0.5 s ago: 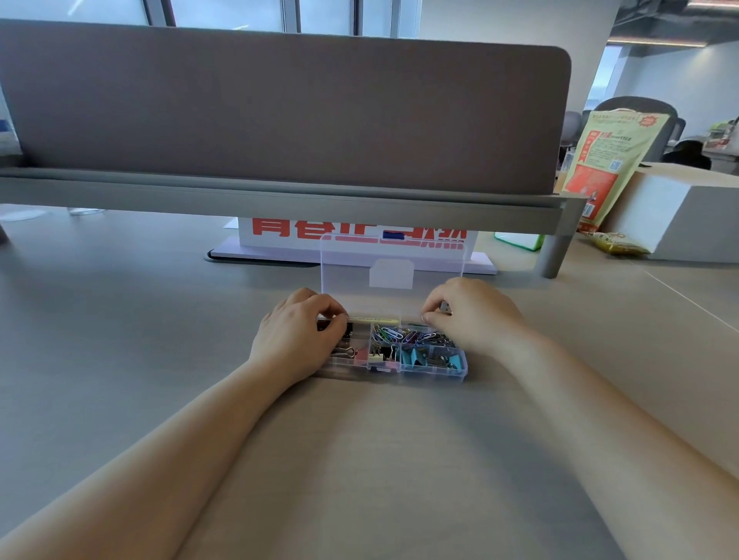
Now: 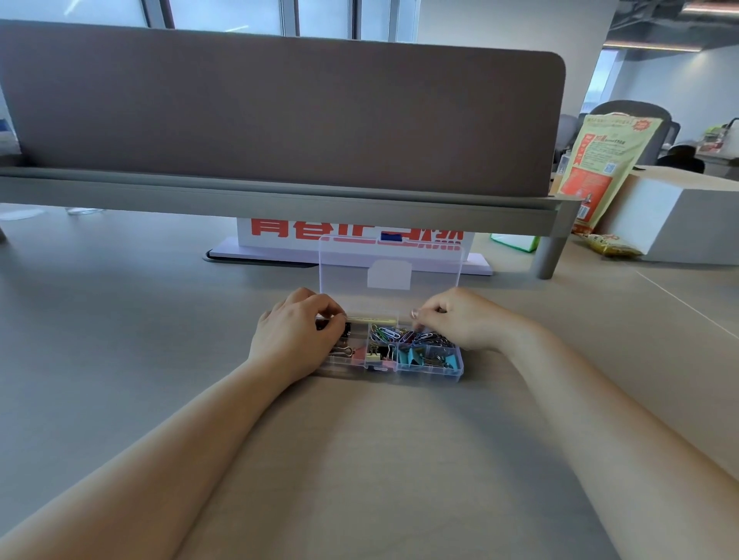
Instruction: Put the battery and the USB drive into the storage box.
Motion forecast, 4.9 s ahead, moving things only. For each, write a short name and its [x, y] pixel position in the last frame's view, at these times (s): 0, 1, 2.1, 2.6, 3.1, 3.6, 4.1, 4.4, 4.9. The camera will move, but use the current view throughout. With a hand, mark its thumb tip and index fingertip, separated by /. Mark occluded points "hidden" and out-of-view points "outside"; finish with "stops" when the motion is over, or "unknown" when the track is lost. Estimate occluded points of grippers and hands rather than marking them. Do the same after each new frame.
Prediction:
dark gray USB drive: [432, 313] [414, 324] [417, 322] [421, 322] [422, 322] hidden hidden hidden hidden
left hand: [342, 310]/[344, 312] [343, 310]/[344, 312] [343, 310]/[345, 314] [341, 308]/[345, 313] [312, 281]/[307, 270] [310, 283]/[335, 316] [353, 355]/[367, 357] [359, 366]/[368, 359] [368, 369]/[371, 332]
right hand: [413, 310]/[415, 334] [420, 309]/[420, 329] [426, 311]/[414, 307] [451, 308]/[427, 315] [460, 283]/[475, 260] [433, 323]/[426, 315] [393, 340]/[393, 349] [381, 368]/[385, 350] [397, 373]/[399, 336]

